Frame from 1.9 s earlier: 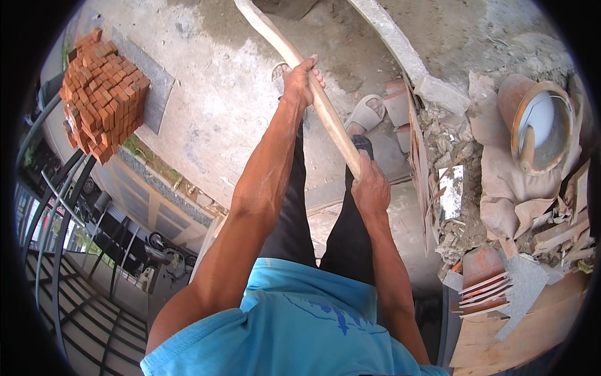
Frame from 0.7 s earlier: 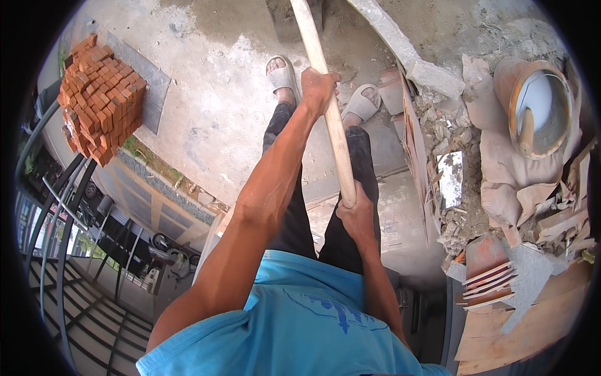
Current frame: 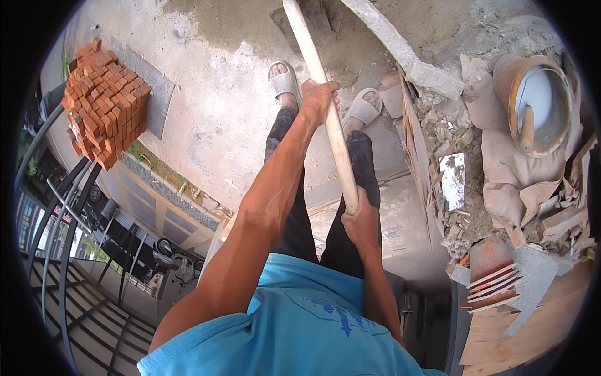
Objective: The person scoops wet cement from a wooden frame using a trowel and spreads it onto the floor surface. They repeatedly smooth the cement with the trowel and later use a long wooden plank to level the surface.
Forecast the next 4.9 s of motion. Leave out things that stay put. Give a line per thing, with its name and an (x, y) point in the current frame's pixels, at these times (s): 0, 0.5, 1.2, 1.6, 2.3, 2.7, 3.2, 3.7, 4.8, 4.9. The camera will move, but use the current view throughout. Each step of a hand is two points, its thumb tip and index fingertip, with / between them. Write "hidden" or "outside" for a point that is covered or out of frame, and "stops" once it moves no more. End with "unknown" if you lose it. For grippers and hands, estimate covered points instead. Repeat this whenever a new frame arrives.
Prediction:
hoe with long wooden handle: (315, 66) (305, 83) (325, 93) (304, 69) (308, 91) (280, 48) (291, 66) (291, 73) (286, 56) (284, 58)
left hand: (339, 78)/(333, 81) (332, 101)/(323, 102) (351, 112)/(343, 113) (335, 84)/(330, 86) (339, 107)/(333, 108) (306, 58)/(301, 61) (316, 82)/(312, 85) (318, 94)/(311, 94) (311, 71)/(305, 72) (309, 73)/(302, 73)
right hand: (350, 207)/(354, 184) (346, 231)/(350, 207) (353, 239)/(358, 217) (361, 214)/(364, 193) (371, 221)/(374, 208) (337, 172)/(341, 159) (333, 205)/(337, 195) (325, 218)/(330, 208) (327, 181)/(332, 170) (326, 182)/(332, 171)

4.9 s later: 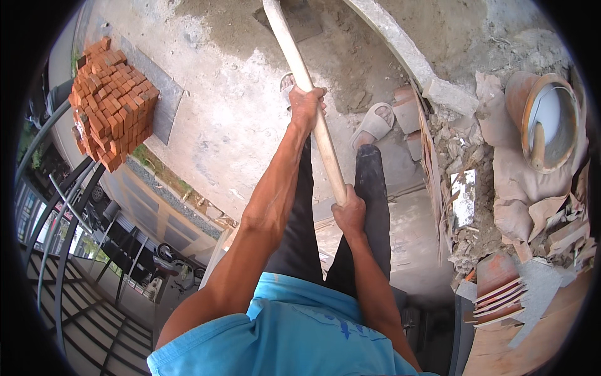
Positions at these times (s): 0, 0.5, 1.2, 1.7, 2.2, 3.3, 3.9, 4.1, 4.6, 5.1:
hoe with long wooden handle: (300, 73) (302, 77) (309, 74) (310, 75) (336, 49) (334, 84) (358, 81) (359, 86) (338, 88) (363, 105)
left hand: (325, 90)/(318, 90) (326, 96)/(321, 97) (332, 93)/(325, 94) (333, 88)/(327, 89) (361, 60)/(355, 63) (361, 97)/(355, 97) (381, 94)/(376, 96) (383, 103)/(377, 104) (367, 104)/(358, 103) (388, 122)/(379, 119)
right hand: (337, 202)/(343, 192) (338, 213)/(344, 202) (344, 215)/(350, 203) (344, 220)/(350, 207) (377, 196)/(381, 184) (387, 218)/(391, 207) (399, 227)/(404, 217) (394, 231)/(398, 225) (392, 223)/(397, 214) (398, 222)/(402, 215)

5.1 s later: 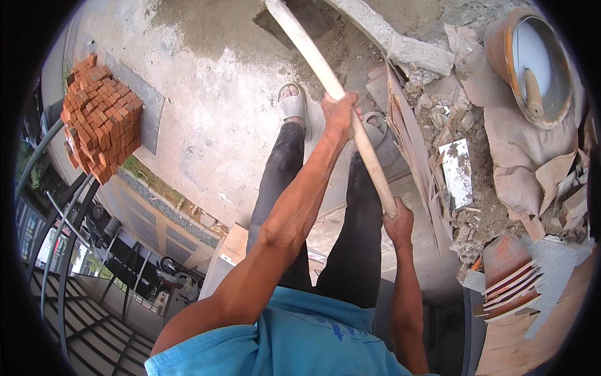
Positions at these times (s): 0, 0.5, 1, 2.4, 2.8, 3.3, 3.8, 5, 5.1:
hoe with long wooden handle: (330, 82) (336, 88) (323, 78) (342, 96) (345, 108) (358, 124) (336, 96) (352, 130) (348, 129)
left hand: (357, 95)/(349, 94) (362, 104)/(355, 104) (352, 93)/(346, 94) (365, 114)/(361, 113) (369, 125)/(362, 122) (381, 147)/(376, 146) (359, 111)/(355, 112) (375, 152)/(371, 153) (372, 152)/(367, 152)
right hand: (387, 209)/(390, 200) (390, 226)/(393, 218) (389, 209)/(392, 201) (388, 227)/(392, 221) (387, 238)/(391, 230) (392, 260)/(396, 254) (385, 228)/(389, 221) (386, 256)/(390, 249) (386, 254)/(390, 247)

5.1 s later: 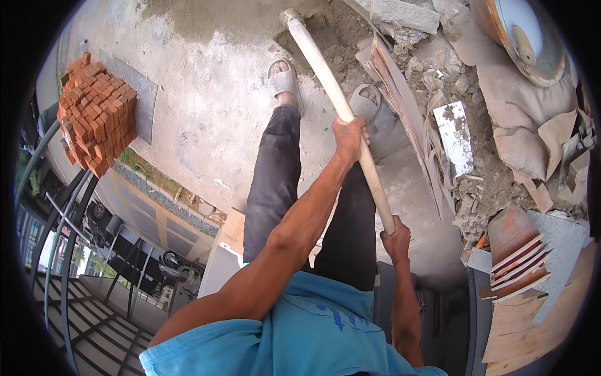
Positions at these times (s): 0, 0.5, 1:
hoe with long wooden handle: (338, 98) (350, 91) (297, 61)
left hand: (363, 118)/(359, 119) (373, 111)/(367, 113) (324, 67)/(318, 70)
right hand: (385, 230)/(390, 222) (387, 228)/(391, 221) (374, 185)/(378, 175)

